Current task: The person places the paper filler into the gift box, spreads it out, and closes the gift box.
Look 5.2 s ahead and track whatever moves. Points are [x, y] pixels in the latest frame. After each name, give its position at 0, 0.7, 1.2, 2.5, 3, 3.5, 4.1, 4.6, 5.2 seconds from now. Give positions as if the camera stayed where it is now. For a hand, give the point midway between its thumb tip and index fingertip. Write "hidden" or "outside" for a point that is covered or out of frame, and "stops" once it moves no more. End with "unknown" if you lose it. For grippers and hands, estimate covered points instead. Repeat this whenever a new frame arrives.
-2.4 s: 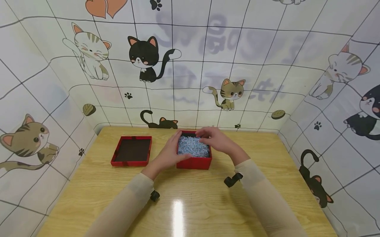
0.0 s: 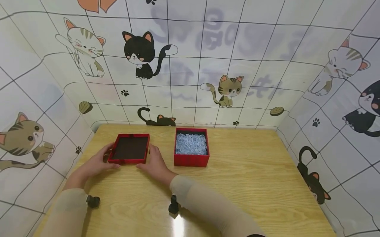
red gift box lid with ribbon bow: [129, 149] [131, 149] [133, 145] [137, 135] [138, 133] [140, 134] [140, 135] [140, 136] [142, 133]
left hand: [120, 154] [122, 153] [123, 150] [125, 142] [125, 140] [125, 138] stops
right hand: [144, 153] [146, 153] [146, 148] [152, 138] [156, 136] [160, 134] [163, 131] [163, 130] [163, 127]

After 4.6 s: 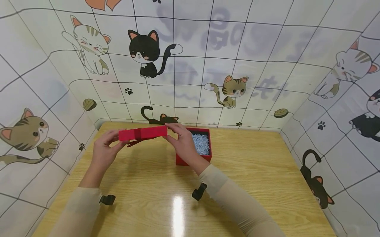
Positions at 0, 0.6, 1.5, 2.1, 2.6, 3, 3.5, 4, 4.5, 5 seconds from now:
red gift box lid with ribbon bow: [143, 134] [145, 131] [147, 135] [149, 133] [150, 132] [154, 132] [169, 134] [182, 136] [191, 139] [194, 140]
left hand: [129, 136] [129, 134] [128, 131] [135, 137] [138, 137] [143, 137] [158, 137] [171, 138] [180, 140] [185, 140]
right hand: [166, 130] [166, 127] [168, 126] [164, 134] [166, 132] [171, 132] [185, 134] [197, 136] [204, 140] [207, 141]

